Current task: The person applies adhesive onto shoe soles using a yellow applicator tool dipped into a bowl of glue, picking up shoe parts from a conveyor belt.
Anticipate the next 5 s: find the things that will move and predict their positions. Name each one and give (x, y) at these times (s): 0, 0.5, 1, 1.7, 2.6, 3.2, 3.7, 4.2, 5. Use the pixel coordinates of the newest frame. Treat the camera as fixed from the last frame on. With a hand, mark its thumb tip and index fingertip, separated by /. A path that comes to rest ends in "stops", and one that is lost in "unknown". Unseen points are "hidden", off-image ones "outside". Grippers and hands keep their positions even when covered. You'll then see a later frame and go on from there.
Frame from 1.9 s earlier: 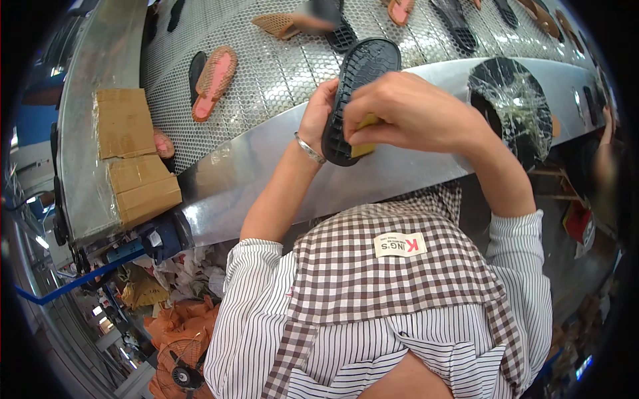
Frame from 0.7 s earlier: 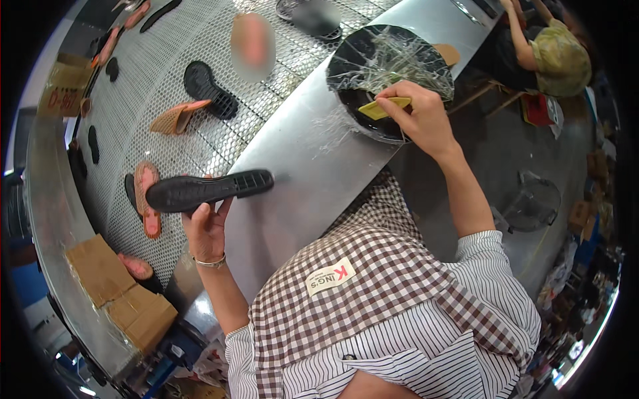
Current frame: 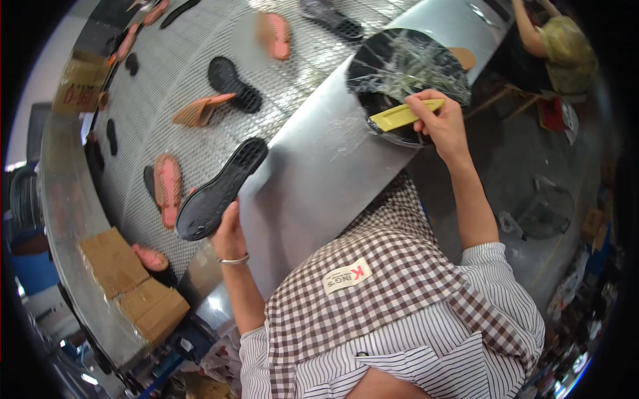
yellow glue applicator: (404, 115) (313, 134) (307, 141) (264, 186) (255, 176) (242, 181) (297, 154) (388, 124) (412, 117)
black shoe sole: (221, 191) (252, 193) (258, 194) (260, 161) (272, 171) (258, 164) (226, 108) stops
black shoe sole: (150, 184) (150, 184) (150, 184) (150, 184) (150, 184) (150, 184) (150, 184) (167, 163) (161, 191)
left hand: (236, 205)/(205, 188) (280, 207)/(214, 192) (287, 206)/(224, 191) (259, 184)/(267, 184) (302, 177)/(264, 155) (290, 177)/(247, 163) (194, 158)/(181, 148) (175, 165)/(165, 170) (146, 199)/(158, 182)
right hand: (409, 100)/(407, 103) (320, 116)/(317, 117) (312, 124)/(309, 128) (266, 172)/(265, 175) (247, 169)/(252, 167) (261, 185)/(258, 179) (304, 149)/(302, 146) (399, 117)/(395, 114) (414, 108)/(413, 109)

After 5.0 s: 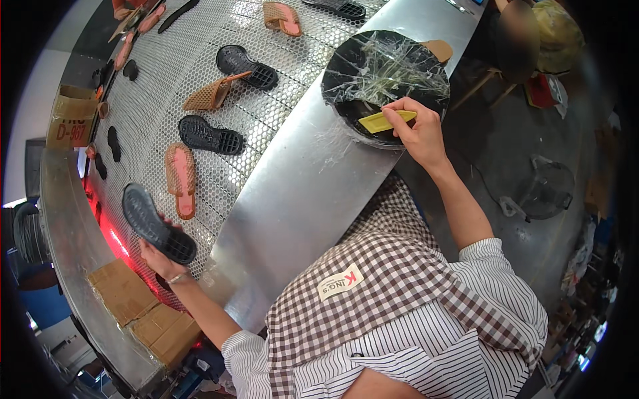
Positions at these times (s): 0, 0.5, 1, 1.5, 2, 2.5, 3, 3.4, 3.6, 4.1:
yellow glue applicator: (386, 120) (338, 136) (301, 149) (272, 209) (274, 227) (321, 165) (366, 110) (383, 118) (384, 118) (299, 154)
black shoe sole: (158, 224) (244, 216) (257, 222) (227, 210) (235, 215) (247, 214) (219, 210) (217, 204) (215, 208) (227, 223)
left hand: (145, 232)/(154, 215) (230, 219)/(262, 202) (249, 218)/(280, 202) (216, 193)/(255, 170) (230, 181)/(271, 166) (240, 187)/(278, 180) (212, 215)/(209, 196) (228, 215)/(199, 202) (229, 220)/(199, 206) (275, 226)/(217, 217)
right hand: (387, 111)/(387, 111) (349, 118)/(344, 122) (305, 135)/(303, 137) (270, 195)/(273, 199) (272, 232)/(272, 226) (271, 220)/(273, 209) (367, 102)/(368, 96) (382, 109)/(383, 109) (384, 104)/(385, 108) (306, 137)/(301, 139)

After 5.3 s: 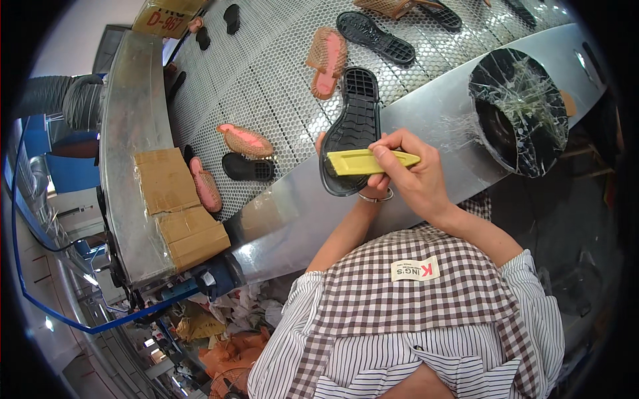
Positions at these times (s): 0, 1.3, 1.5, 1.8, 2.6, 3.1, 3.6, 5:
yellow glue applicator: (370, 161) (372, 105) (368, 104) (388, 88) (355, 122) (508, 130) (510, 141) (436, 108)
black shoe sole: (352, 133) (328, 154) (346, 156) (353, 156) (325, 130) (356, 43) stops
black shoe sole: (248, 168) (248, 168) (248, 168) (248, 168) (248, 168) (263, 150) (241, 159) (378, 159)
left hand: (364, 157)/(368, 168) (291, 156)/(343, 129) (304, 153)/(363, 134) (310, 151)/(369, 136) (286, 117)/(323, 103) (256, 144)/(238, 161) (241, 152)/(222, 157) (339, 152)/(385, 151)
right hand: (379, 148)/(375, 154) (379, 89)/(375, 94) (374, 88)/(370, 93) (390, 81)/(388, 82) (373, 124)/(370, 117) (516, 128)/(513, 123) (516, 137)/(516, 134) (449, 100)/(441, 100)

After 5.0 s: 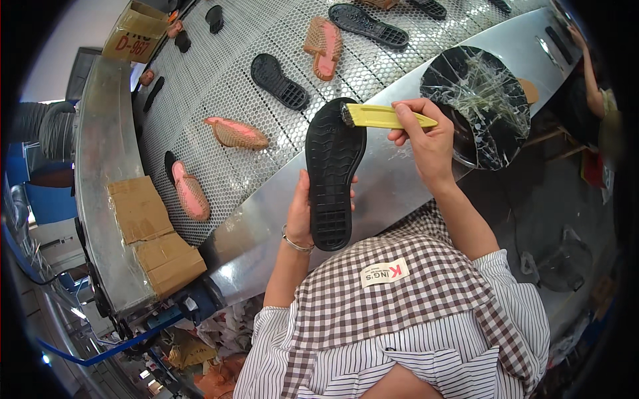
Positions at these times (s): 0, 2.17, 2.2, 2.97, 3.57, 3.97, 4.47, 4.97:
yellow glue applicator: (387, 117) (464, 121) (466, 125) (436, 142) (372, 132) (355, 146) (322, 177) (311, 171)
black shoe sole: (332, 173) (273, 154) (272, 151) (280, 160) (302, 173) (312, 166) (312, 148) (337, 156)
left hand: (298, 169)/(343, 163) (256, 156)/(277, 137) (255, 157)/(270, 136) (299, 181)/(253, 156) (330, 197)/(305, 171) (348, 177)/(302, 158) (303, 163)/(313, 138) (368, 184)/(353, 162)
right hand: (400, 106)/(393, 107) (468, 114)/(471, 109) (469, 119)/(472, 115) (454, 124)/(446, 127) (387, 116)/(379, 118) (367, 131)/(359, 134) (330, 161)/(328, 165) (305, 160)/(311, 160)

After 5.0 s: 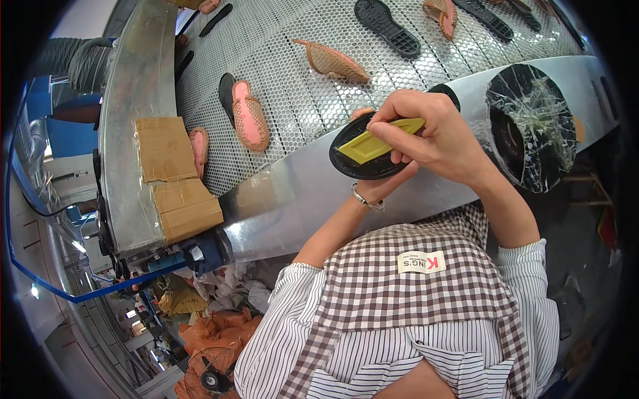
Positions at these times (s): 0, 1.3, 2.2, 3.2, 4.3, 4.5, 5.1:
yellow glue applicator: (379, 141) (365, 138) (406, 103) (480, 128) (523, 155) (522, 155) (450, 117)
black shoe sole: (387, 136) (380, 127) (361, 124) (357, 46) stops
black shoe sole: (227, 96) (227, 96) (227, 96) (227, 96) (291, 117) (340, 126) (390, 151)
left hand: (417, 171)/(407, 145) (409, 153)/(398, 143) (385, 139)/(368, 118) (236, 109)/(228, 100) (257, 122)/(287, 106) (304, 124)/(338, 116) (353, 144)/(390, 142)
right hand: (377, 128)/(380, 130) (364, 120)/(365, 124) (405, 103)/(405, 97) (492, 124)/(488, 122) (532, 148)/(529, 149) (530, 146)/(525, 149) (466, 106)/(457, 107)

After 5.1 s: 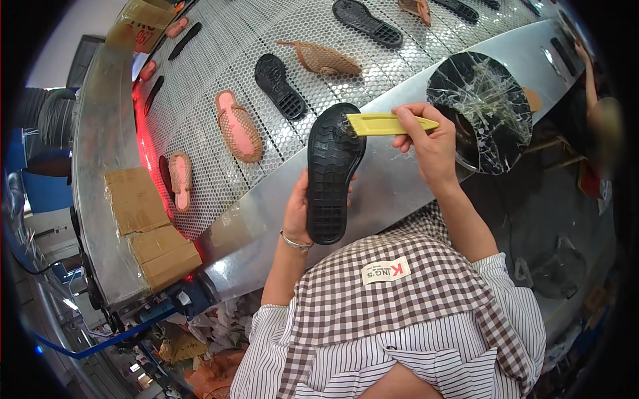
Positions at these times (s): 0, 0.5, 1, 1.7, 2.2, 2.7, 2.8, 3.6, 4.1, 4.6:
yellow glue applicator: (389, 125) (375, 129) (349, 170) (370, 134) (387, 104) (471, 139) (473, 139) (389, 128) (381, 127) (347, 145)
black shoe sole: (332, 172) (340, 175) (322, 143) (337, 153) (311, 149) (291, 146) (291, 145) (302, 164) (308, 166) (312, 151)
left hand: (303, 170)/(338, 161) (310, 170)/(341, 161) (278, 130)/(326, 118) (312, 133)/(357, 140) (283, 140)/(315, 133) (285, 161)/(260, 132) (283, 162)/(260, 134) (334, 188)/(316, 165) (337, 190)/(317, 167) (335, 160)/(312, 146)
right hand: (403, 110)/(395, 113) (386, 113)/(379, 117) (352, 154)/(349, 160) (341, 204)/(336, 198) (404, 115)/(406, 107) (476, 131)/(477, 130) (478, 130)/(478, 132) (411, 113)/(400, 115) (398, 112)/(388, 115) (363, 129)/(354, 135)

